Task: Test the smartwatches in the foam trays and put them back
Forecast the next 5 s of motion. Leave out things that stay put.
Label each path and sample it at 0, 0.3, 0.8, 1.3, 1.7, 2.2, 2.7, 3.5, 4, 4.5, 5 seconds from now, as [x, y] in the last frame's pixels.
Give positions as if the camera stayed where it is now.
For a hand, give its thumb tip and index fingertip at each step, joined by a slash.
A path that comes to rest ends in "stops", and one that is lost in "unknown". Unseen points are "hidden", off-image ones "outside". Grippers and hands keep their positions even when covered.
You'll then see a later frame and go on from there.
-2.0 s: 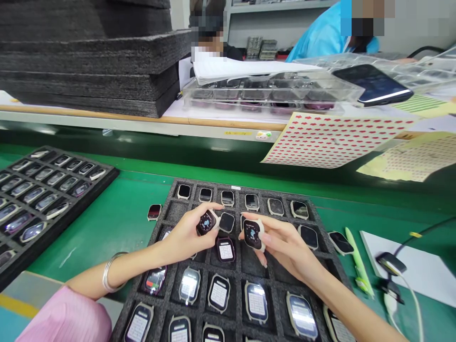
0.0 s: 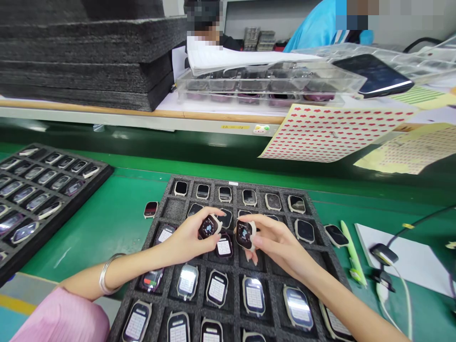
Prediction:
silver square smartwatch: [209, 227] [209, 225] [208, 227] [206, 220] [203, 218] [203, 216] [216, 223] [218, 227] [215, 226] [205, 223] [191, 211]
silver square smartwatch: [246, 234] [247, 234] [248, 234] [251, 232] [252, 232] [253, 232] [246, 231] [248, 235] [250, 247] [251, 251] [251, 251]
left hand: [217, 238]/[224, 216] [217, 234]/[223, 213] [217, 234]/[224, 215] [214, 226]/[220, 209] [211, 223]/[217, 206] [211, 222]/[217, 202] [220, 233]/[224, 211] [224, 232]/[227, 215] [223, 228]/[224, 214] [214, 217]/[214, 211] [198, 224]/[198, 198]
right hand: [252, 236]/[238, 219] [252, 236]/[238, 217] [253, 236]/[239, 218] [255, 235]/[242, 214] [257, 237]/[245, 214] [259, 234]/[246, 213] [251, 232]/[237, 213] [244, 234]/[237, 213] [251, 257]/[238, 234] [233, 224]/[222, 216] [225, 216]/[224, 217]

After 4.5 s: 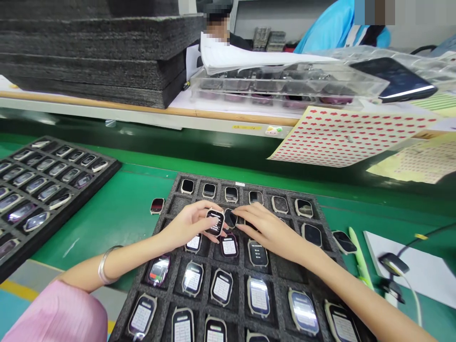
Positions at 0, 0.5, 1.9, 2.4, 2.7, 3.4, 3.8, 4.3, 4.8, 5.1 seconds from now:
silver square smartwatch: [214, 222] [198, 210] [184, 207] stops
silver square smartwatch: [231, 219] [236, 217] [254, 217] [255, 218] [256, 218] [261, 218] [262, 219] [261, 220] [256, 219] [257, 222]
silver square smartwatch: hidden hidden [218, 206] [220, 209] [221, 212] [217, 208] [218, 208] [218, 209] [225, 213] [225, 216]
left hand: [223, 217]/[222, 212] [205, 223]/[206, 197] [229, 212]/[229, 195] [227, 217]/[230, 196] [228, 221]/[232, 201] [224, 214]/[228, 196] [225, 216]/[228, 197] [224, 215]/[228, 198] [227, 220]/[229, 201] [227, 223]/[230, 203]
right hand: [240, 225]/[229, 217] [232, 217]/[230, 218] [258, 214]/[244, 199] [256, 217]/[243, 200] [257, 219]/[244, 203] [260, 218]/[248, 201] [261, 218]/[248, 201] [261, 219]/[246, 200] [254, 221]/[243, 199] [253, 224]/[243, 202]

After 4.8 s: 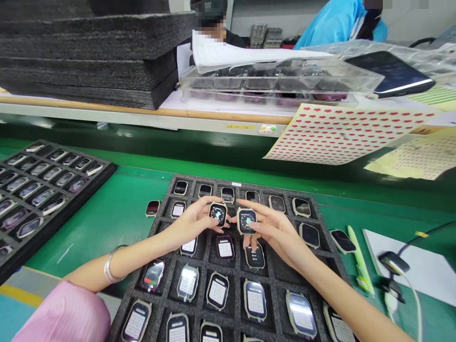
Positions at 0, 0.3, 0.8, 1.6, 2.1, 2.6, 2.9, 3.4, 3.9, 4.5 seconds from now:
left hand: [221, 221]/[224, 202] [221, 225]/[225, 204] [220, 224]/[223, 207] [220, 228]/[226, 209] [220, 228]/[226, 208] [220, 230]/[227, 210] [220, 228]/[226, 209] [219, 225]/[225, 209] [218, 223]/[223, 205] [220, 227]/[228, 205]
right hand: [248, 222]/[238, 199] [248, 225]/[237, 203] [249, 226]/[239, 207] [251, 227]/[238, 206] [250, 228]/[237, 207] [250, 227]/[238, 210] [251, 228]/[238, 209] [252, 227]/[239, 207] [252, 229]/[238, 208] [249, 225]/[239, 204]

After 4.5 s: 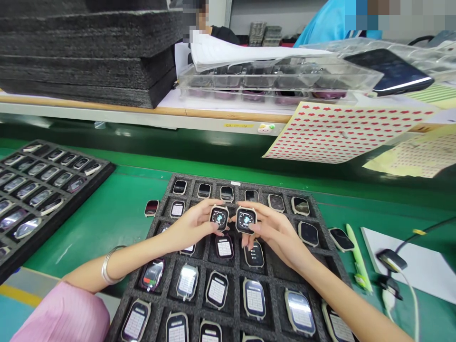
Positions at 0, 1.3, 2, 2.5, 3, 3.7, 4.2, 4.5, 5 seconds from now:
silver square smartwatch: [246, 219] [245, 226] [250, 229] [248, 227] [248, 226] [248, 228] [243, 225] [245, 227] [242, 224]
right hand: [249, 224]/[239, 203] [249, 229]/[236, 210] [252, 234]/[237, 208] [250, 230]/[235, 205] [250, 229]/[237, 203] [250, 231]/[236, 208] [246, 227]/[235, 208] stops

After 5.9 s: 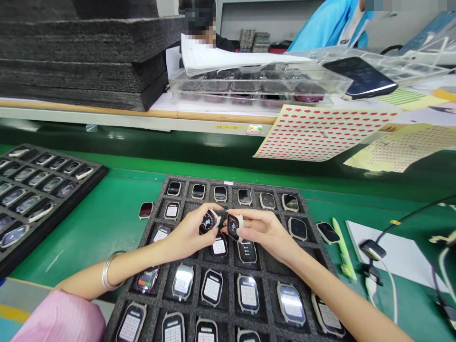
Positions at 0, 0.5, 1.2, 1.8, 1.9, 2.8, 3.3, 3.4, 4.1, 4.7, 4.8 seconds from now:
silver square smartwatch: [234, 226] [244, 224] [244, 223] [236, 221] [236, 221] [233, 218] [235, 223] stops
right hand: [237, 229]/[227, 210] [248, 227]/[235, 207] [247, 224]/[236, 206] [241, 217]/[230, 200] [242, 218]/[230, 200] [241, 216]/[231, 197] [239, 224]/[230, 211] [238, 225]/[228, 208] [238, 226]/[229, 209] stops

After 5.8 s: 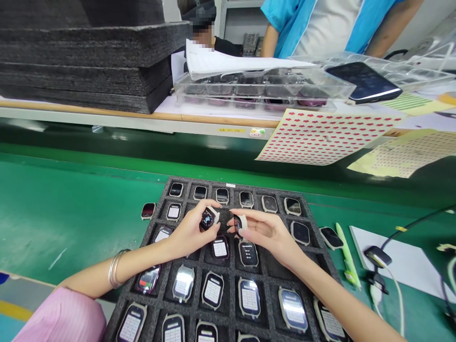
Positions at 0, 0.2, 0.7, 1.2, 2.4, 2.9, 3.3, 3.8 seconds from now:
silver square smartwatch: [240, 225] [239, 225] [242, 222] [243, 223] [222, 216] [222, 216] hidden hidden
silver square smartwatch: [209, 218] [208, 219] [213, 218] [213, 219] [202, 215] [200, 214] [195, 217] [195, 217]
dark-screened square smartwatch: hidden hidden hidden hidden [242, 221] [242, 221] [245, 228] [249, 229]
silver square smartwatch: hidden hidden hidden hidden [267, 226] [266, 227] [270, 231] [283, 247]
left hand: [215, 224]/[220, 208] [214, 224]/[219, 209] [215, 222]/[220, 205] [215, 225]/[221, 207] [213, 212]/[213, 203] [204, 223]/[206, 204] [250, 222]/[244, 221] [254, 229]/[251, 222]
right hand: [239, 231]/[232, 211] [237, 229]/[230, 212] [245, 218]/[234, 201] [244, 222]/[234, 201] [257, 210]/[254, 209] [265, 224]/[265, 221] [264, 225]/[270, 226] [276, 241]/[283, 239]

